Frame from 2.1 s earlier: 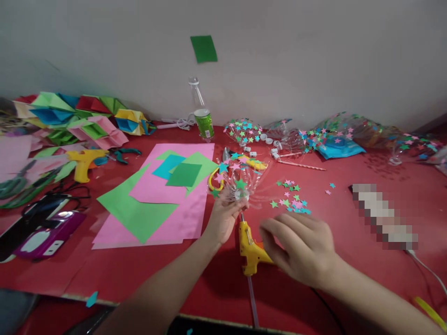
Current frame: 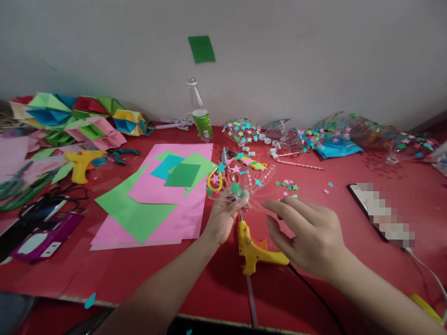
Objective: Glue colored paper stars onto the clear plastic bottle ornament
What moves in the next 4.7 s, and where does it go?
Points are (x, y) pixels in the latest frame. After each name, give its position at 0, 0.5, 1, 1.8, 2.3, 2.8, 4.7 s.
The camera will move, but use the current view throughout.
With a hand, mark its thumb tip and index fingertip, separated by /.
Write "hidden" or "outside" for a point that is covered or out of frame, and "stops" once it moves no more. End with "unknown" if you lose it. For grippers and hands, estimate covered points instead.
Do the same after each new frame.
left hand: (248, 199)/(244, 191) (251, 202)/(244, 193) (254, 204)/(249, 195) (253, 204)/(247, 196) (252, 204)/(246, 194) (251, 206)/(245, 192) (255, 206)/(248, 206)
right hand: (272, 215)/(265, 208) (272, 215)/(264, 220) (270, 217)/(262, 220) (265, 219)/(258, 214) (264, 220)/(259, 224) (267, 218)/(259, 207) (258, 225)/(252, 228)

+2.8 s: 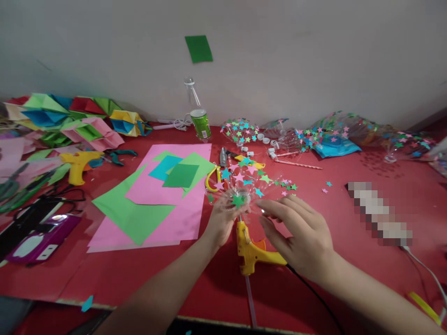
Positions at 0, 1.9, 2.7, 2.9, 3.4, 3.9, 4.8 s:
left hand: (249, 206)/(244, 193) (253, 206)/(247, 206) (252, 207)/(247, 201) (252, 207)/(245, 207) (251, 207)/(247, 201) (253, 210)/(246, 204) (250, 204)/(247, 192)
right hand: (265, 218)/(257, 207) (256, 225)/(250, 229) (258, 220)/(255, 219) (259, 218)/(255, 216) (260, 223)/(251, 225) (260, 219)/(255, 216) (276, 224)/(267, 217)

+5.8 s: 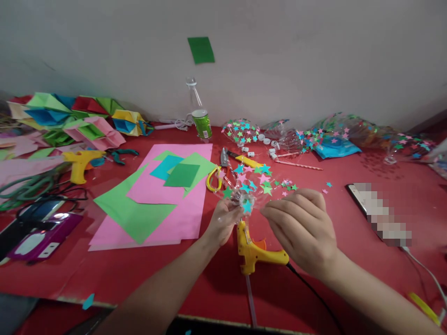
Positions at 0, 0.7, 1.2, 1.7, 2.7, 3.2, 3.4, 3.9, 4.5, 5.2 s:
right hand: (269, 216)/(261, 216) (266, 217)/(259, 217) (264, 218)/(258, 213) (265, 219)/(257, 218) (264, 214)/(259, 207) (262, 221)/(257, 222) (254, 220)/(250, 213) (263, 215)/(258, 219) (262, 215)/(258, 211) (254, 218)/(251, 223)

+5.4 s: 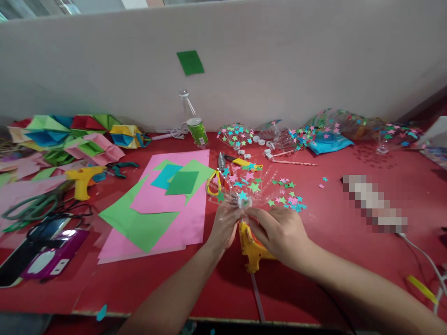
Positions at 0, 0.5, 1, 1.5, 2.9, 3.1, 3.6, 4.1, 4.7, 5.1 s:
left hand: (251, 209)/(244, 206) (251, 210)/(244, 208) (247, 204)/(237, 199) (247, 203)/(244, 202) (249, 204)/(244, 201) (249, 204)/(244, 203) (249, 204)/(243, 204) (250, 204)/(244, 199) (248, 202)/(244, 196) (244, 203)/(241, 200)
right hand: (251, 217)/(250, 216) (252, 219)/(251, 216) (286, 197)/(281, 199) (267, 207)/(258, 202) (266, 208)/(258, 212) (264, 210)/(257, 209) (259, 211)/(263, 202) (264, 209)/(265, 210) (267, 216)/(260, 206) (279, 204)/(265, 198)

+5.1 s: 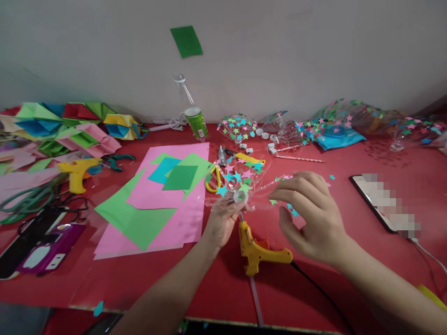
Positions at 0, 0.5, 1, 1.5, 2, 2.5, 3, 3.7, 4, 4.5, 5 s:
left hand: (245, 204)/(242, 201) (247, 204)/(240, 197) (247, 204)/(241, 197) (247, 203)/(243, 189) (247, 205)/(241, 193) (247, 204)/(239, 200) (246, 203)/(243, 192) (248, 205)/(244, 196) (248, 205)/(242, 199) (247, 205)/(241, 199) (247, 205)/(239, 202)
right hand: (284, 208)/(269, 202) (266, 213)/(261, 217) (269, 208)/(265, 210) (277, 202)/(268, 202) (267, 210)/(259, 210) (269, 212)/(259, 210) (265, 217)/(258, 216) (268, 218)/(258, 220) (268, 209)/(261, 202) (268, 212)/(263, 211) (267, 212)/(257, 210)

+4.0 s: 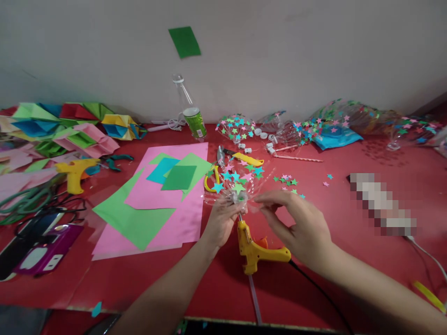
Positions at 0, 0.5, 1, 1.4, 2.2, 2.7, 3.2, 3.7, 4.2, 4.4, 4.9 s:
right hand: (266, 208)/(258, 201) (265, 211)/(260, 209) (264, 211)/(254, 209) (266, 212)/(256, 215) (266, 210)/(259, 205) (293, 199)/(280, 197) (271, 205)/(266, 207) (277, 207)/(267, 209) (267, 207)/(262, 204) (267, 208)/(259, 208) (268, 211)/(258, 214)

